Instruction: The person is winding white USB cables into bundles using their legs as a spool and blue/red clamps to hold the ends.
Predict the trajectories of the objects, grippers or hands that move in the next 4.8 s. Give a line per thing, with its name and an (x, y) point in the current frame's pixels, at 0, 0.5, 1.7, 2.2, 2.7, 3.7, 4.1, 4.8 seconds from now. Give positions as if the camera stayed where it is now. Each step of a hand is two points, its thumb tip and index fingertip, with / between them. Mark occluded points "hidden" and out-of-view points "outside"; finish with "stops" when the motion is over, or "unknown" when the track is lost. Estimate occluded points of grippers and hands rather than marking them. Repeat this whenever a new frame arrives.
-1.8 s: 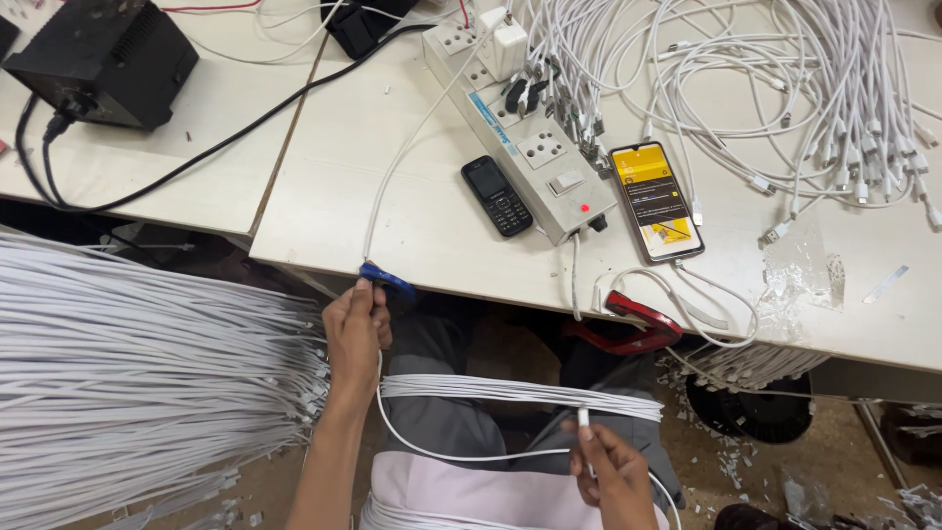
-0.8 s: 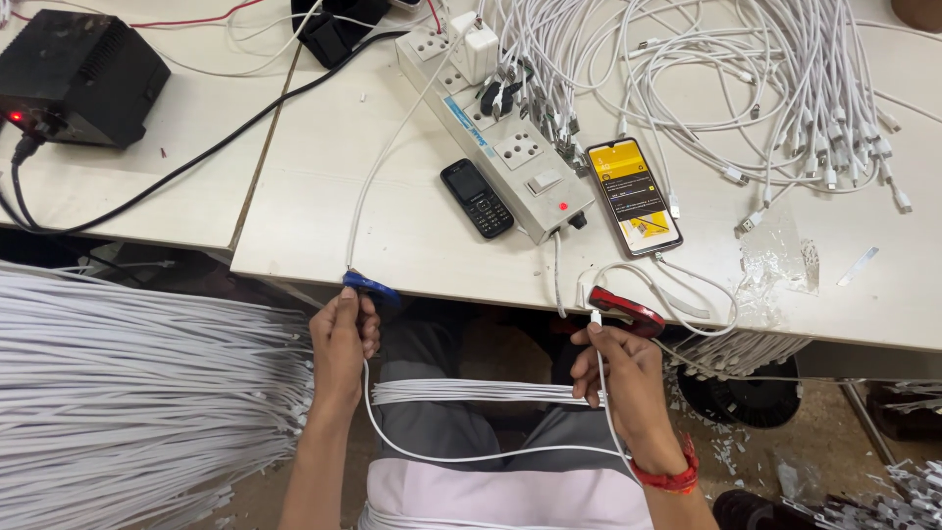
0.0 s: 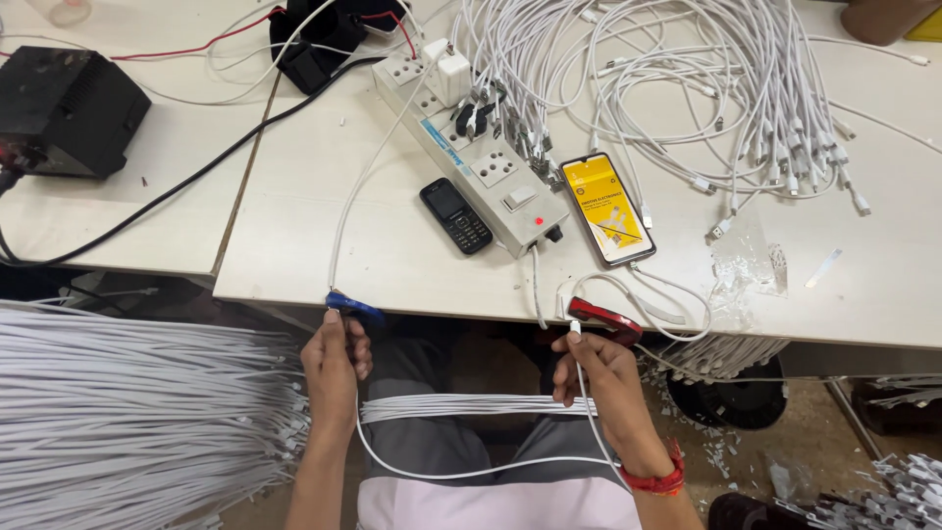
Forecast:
white USB cable: (530, 461) (528, 456) (524, 462) (524, 459) (531, 460) (525, 417) (533, 428) (497, 423)
left hand: (330, 313)/(359, 334) (333, 344)/(364, 349) (342, 373)/(369, 380) (343, 370)/(370, 380) (337, 335)/(364, 339) (95, 487)/(136, 443) (327, 467)/(329, 463) (404, 457)/(408, 449)
right hand: (576, 333)/(558, 352) (581, 387)/(555, 413) (579, 398)/(550, 420) (577, 395)/(548, 416) (583, 327)/(557, 338) outside/(883, 398) (772, 443)/(776, 455) (526, 518)/(527, 522)

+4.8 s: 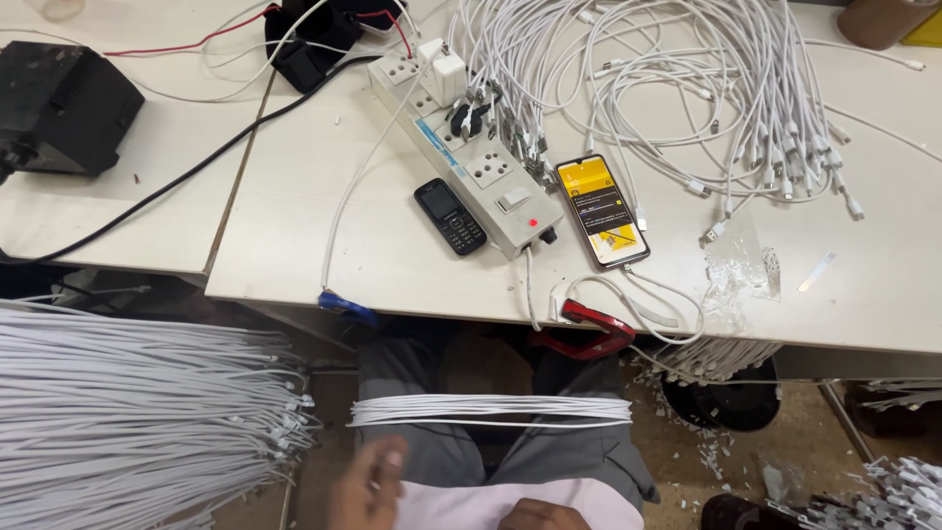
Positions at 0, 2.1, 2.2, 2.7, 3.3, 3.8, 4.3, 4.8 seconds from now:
white USB cable: hidden (509, 468) (510, 464) (498, 448) (499, 447) (508, 449) stops
left hand: (397, 452)/(402, 444) (312, 373)/(331, 371) (329, 363)/(344, 364) (329, 321)/(352, 320) (326, 310)/(344, 316) (335, 307)/(352, 315) (331, 305)/(352, 317) (356, 353)/(314, 335)
right hand: (518, 514)/(519, 518) (744, 446)/(720, 440) (681, 411)/(658, 406) (547, 441)/(522, 443) (551, 436)/(526, 454) (576, 363)/(551, 375) (568, 333)/(547, 356) (569, 330)/(550, 355)

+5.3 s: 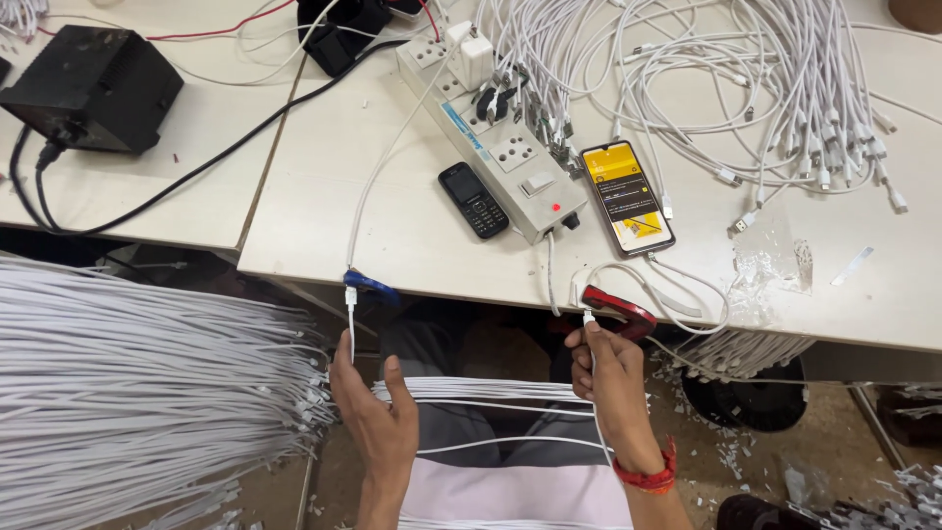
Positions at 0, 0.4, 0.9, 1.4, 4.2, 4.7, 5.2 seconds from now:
white USB cable: (530, 437) (531, 437) (535, 418) (550, 412) (529, 421) stops
left hand: (393, 360)/(346, 336) (400, 363)/(343, 339) (423, 363)/(367, 336) (540, 432)/(538, 417) (353, 291)/(359, 299) (350, 296)/(371, 308) (349, 297)/(366, 314)
right hand: (592, 325)/(574, 348) (589, 318)/(570, 341) (599, 310)/(579, 332) (596, 403)/(584, 412) unknown

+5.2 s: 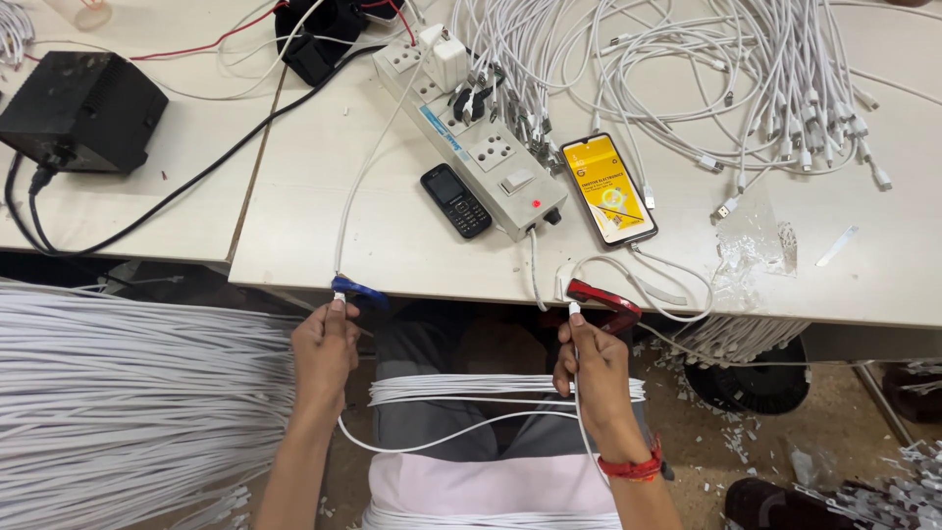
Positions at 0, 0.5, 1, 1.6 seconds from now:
white USB cable: (527, 412) (530, 398) (550, 357) (521, 364)
left hand: (340, 303)/(358, 318) (142, 363)/(180, 370) (317, 458)/(329, 464) (380, 433)/(391, 431)
right hand: (577, 319)/(561, 346) (866, 355)/(830, 366) (838, 412)/(809, 413) (523, 524)/(523, 508)

